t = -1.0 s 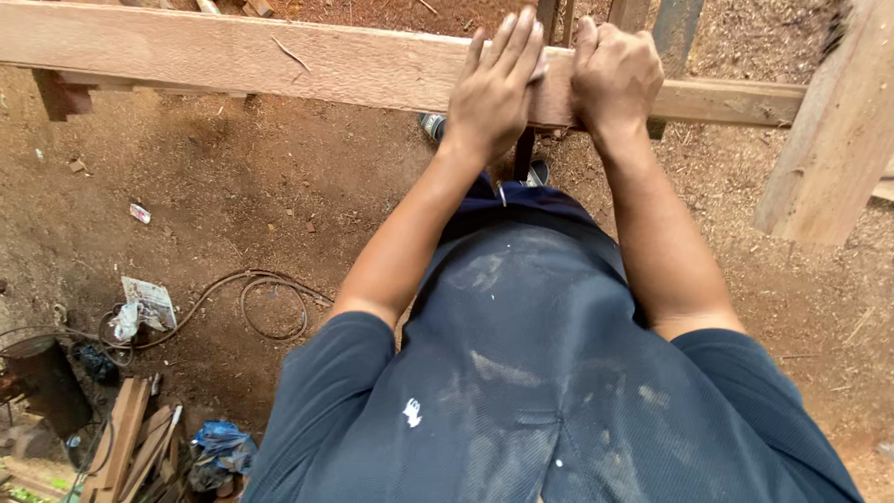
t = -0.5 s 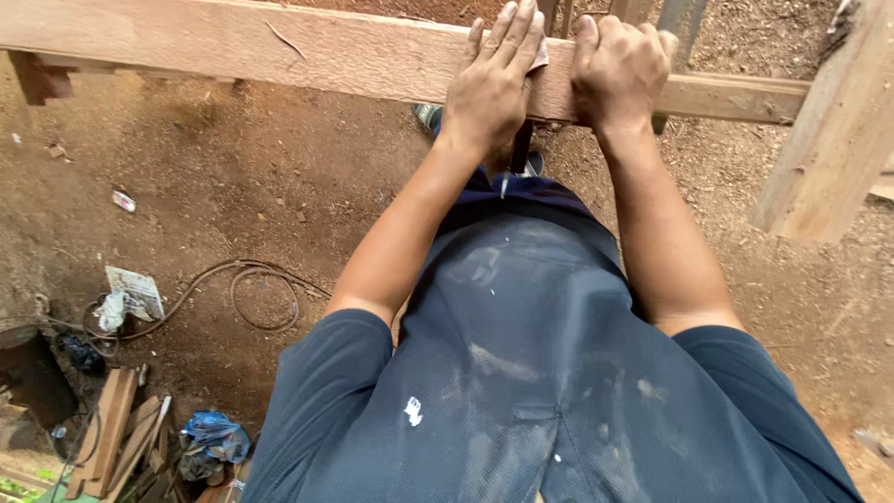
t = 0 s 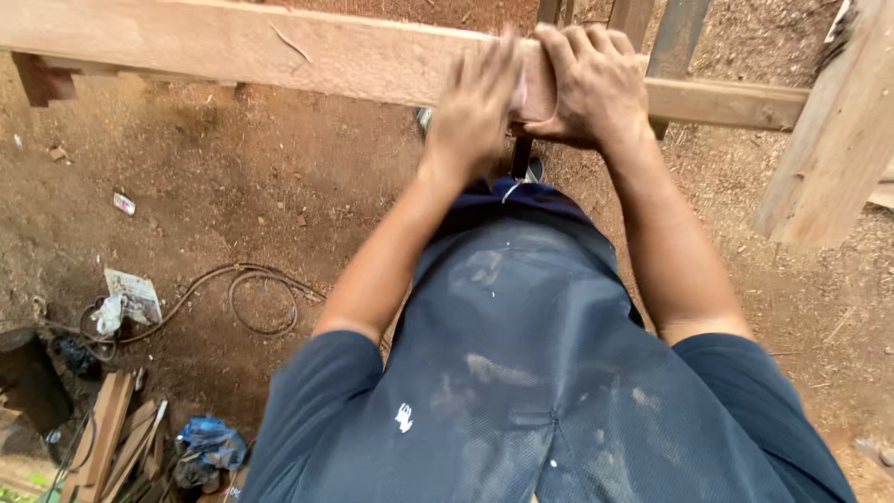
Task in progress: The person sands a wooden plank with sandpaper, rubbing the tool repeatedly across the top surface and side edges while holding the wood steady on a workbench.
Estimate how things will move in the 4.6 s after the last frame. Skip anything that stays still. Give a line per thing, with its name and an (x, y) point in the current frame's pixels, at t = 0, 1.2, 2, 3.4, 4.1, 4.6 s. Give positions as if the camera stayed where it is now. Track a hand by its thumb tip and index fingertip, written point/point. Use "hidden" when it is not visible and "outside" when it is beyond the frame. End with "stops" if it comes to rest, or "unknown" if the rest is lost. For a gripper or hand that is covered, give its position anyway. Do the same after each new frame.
small piece of sandpaper: (515, 92) (486, 118) (465, 139) (473, 83) (491, 124) (450, 107)
left hand: (509, 87)/(512, 40) (488, 114)/(486, 69) (468, 135)/(469, 91) (471, 87)/(469, 40) (493, 118)/(498, 73) (455, 103)/(461, 60)
right hand: (517, 128)/(549, 22) (523, 135)/(549, 33) (525, 135)/(548, 27) (527, 132)/(513, 45) (520, 126)/(556, 25) (529, 137)/(554, 33)

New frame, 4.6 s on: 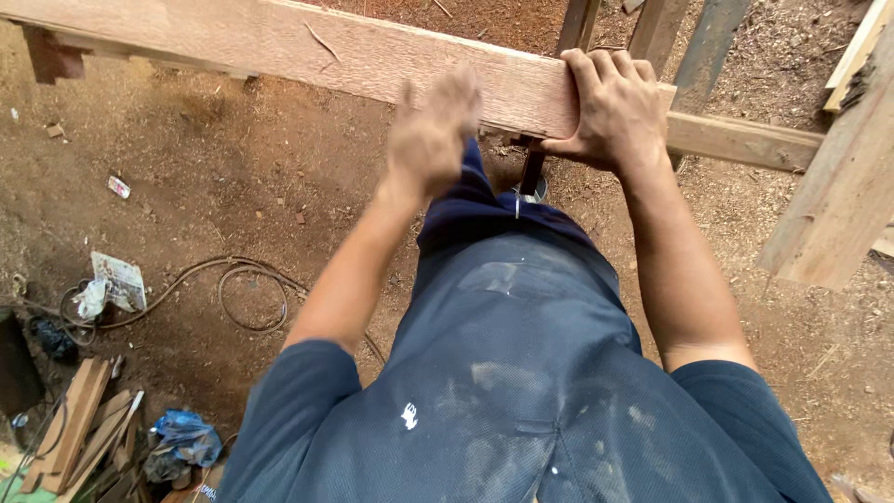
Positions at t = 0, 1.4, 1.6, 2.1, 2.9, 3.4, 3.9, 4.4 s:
small piece of sandpaper: (467, 115) (465, 107) (457, 80) (425, 85) (526, 110) (527, 126) (472, 86) (434, 43)
left hand: (472, 111)/(482, 68) (473, 110)/(474, 83) (484, 93)/(461, 57) (448, 96)/(438, 68) (511, 122)/(511, 94) (510, 135)/(519, 99) (470, 102)/(469, 63) (437, 55)/(429, 15)
right hand: (542, 150)/(577, 50) (548, 157)/(575, 49) (549, 150)/(580, 49) (551, 169)/(584, 64) (559, 143)/(590, 45) (558, 147)/(599, 49) (574, 88)/(615, 58) (517, 123)/(550, 9)

